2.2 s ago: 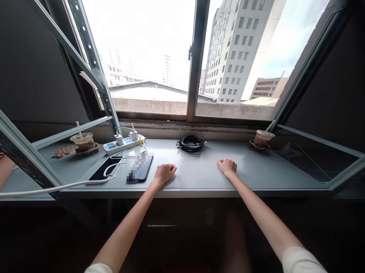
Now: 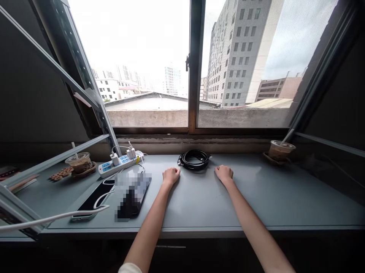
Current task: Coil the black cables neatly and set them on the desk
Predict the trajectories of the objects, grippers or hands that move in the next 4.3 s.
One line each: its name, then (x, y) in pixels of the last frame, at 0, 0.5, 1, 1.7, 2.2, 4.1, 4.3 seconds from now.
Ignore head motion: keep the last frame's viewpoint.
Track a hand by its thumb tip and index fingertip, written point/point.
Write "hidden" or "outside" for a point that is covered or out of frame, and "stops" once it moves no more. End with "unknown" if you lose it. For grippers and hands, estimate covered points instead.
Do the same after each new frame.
left hand: (180, 170)/(176, 173) (180, 172)/(177, 173) (180, 171)/(176, 173) (180, 165)/(180, 176) (188, 168)/(186, 180) (184, 168)/(183, 176) (184, 169)/(183, 176)

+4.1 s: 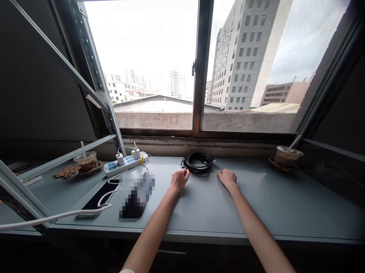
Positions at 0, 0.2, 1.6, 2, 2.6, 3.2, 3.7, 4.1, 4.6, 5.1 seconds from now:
coiled black cable: (198, 161) (198, 161) (198, 161) (198, 159) (175, 160) (165, 162) (165, 162) (155, 153) (162, 149) (206, 168)
coiled black cable: (198, 165) (198, 165) (198, 165) (197, 163) (175, 164) (164, 165) stops
left hand: (187, 171)/(186, 178) (187, 171)/(186, 178) (207, 175)/(205, 166) (205, 172)/(199, 172) (186, 170)/(181, 170) (177, 169)/(173, 167) (176, 162)/(173, 166) (159, 158)/(161, 158) (172, 160)/(173, 159) (204, 175)/(201, 177)

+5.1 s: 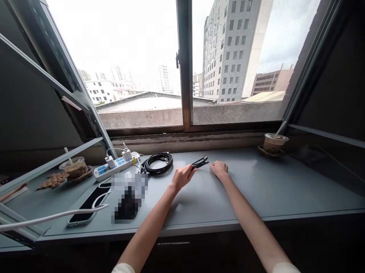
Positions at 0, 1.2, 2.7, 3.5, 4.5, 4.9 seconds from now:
coiled black cable: (197, 163) (194, 174) (192, 170) stops
left hand: (195, 170)/(193, 172) (207, 186)/(196, 186) (202, 180)/(196, 182) (206, 184)/(200, 185) (207, 184)/(201, 188) (206, 180)/(201, 184)

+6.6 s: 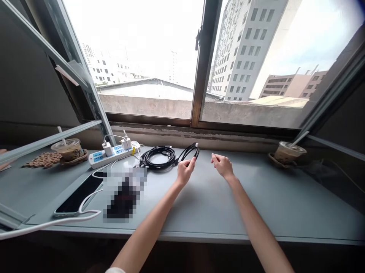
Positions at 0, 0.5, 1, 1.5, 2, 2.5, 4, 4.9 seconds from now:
coiled black cable: (189, 154) (200, 152) (199, 119) (212, 114) (207, 119) (209, 128) (218, 124) (233, 107)
left hand: (195, 158)/(192, 170) (199, 139)/(200, 145) (168, 101)/(175, 108) (151, 101)/(163, 114) (137, 99)/(155, 132) (219, 121)/(202, 147) (202, 114)/(195, 131) (220, 123)/(224, 132)
right hand: (212, 155)/(212, 165) (198, 140)/(192, 142) (243, 102)/(232, 97) (273, 111)/(260, 97) (248, 114)/(242, 103) (240, 100)/(209, 109) (240, 108)/(254, 126) (248, 119)/(259, 137)

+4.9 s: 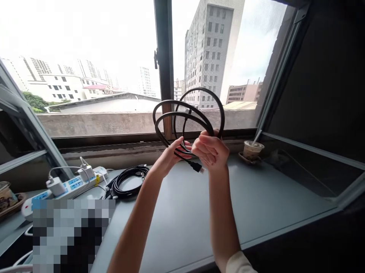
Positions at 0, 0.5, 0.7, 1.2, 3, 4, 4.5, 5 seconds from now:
coiled black cable: (189, 124) (179, 124) (172, 131) (171, 139) (182, 148) (166, 153) (174, 152) (179, 152)
left hand: (184, 139)/(190, 146) (154, 126)/(162, 136) (144, 126)/(153, 135) (147, 135)/(153, 144) (164, 138)/(174, 148) (149, 128)/(149, 146) (157, 129)/(162, 143) (166, 161)/(162, 163)
right hand: (198, 137)/(214, 151) (197, 123)/(200, 138) (184, 129)/(191, 115) (182, 130)/(191, 107) unknown

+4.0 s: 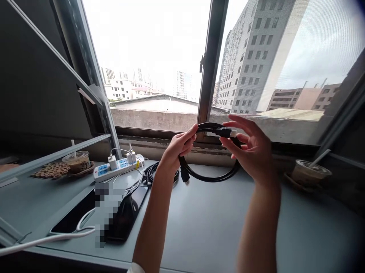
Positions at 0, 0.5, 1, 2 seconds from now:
coiled black cable: (210, 152) (216, 153) (219, 154) (204, 195)
left hand: (197, 125)/(194, 143) (205, 128)/(207, 141) (204, 160)/(199, 161) (203, 199)/(202, 191)
right hand: (222, 139)/(227, 117) (231, 129)/(230, 122) unknown

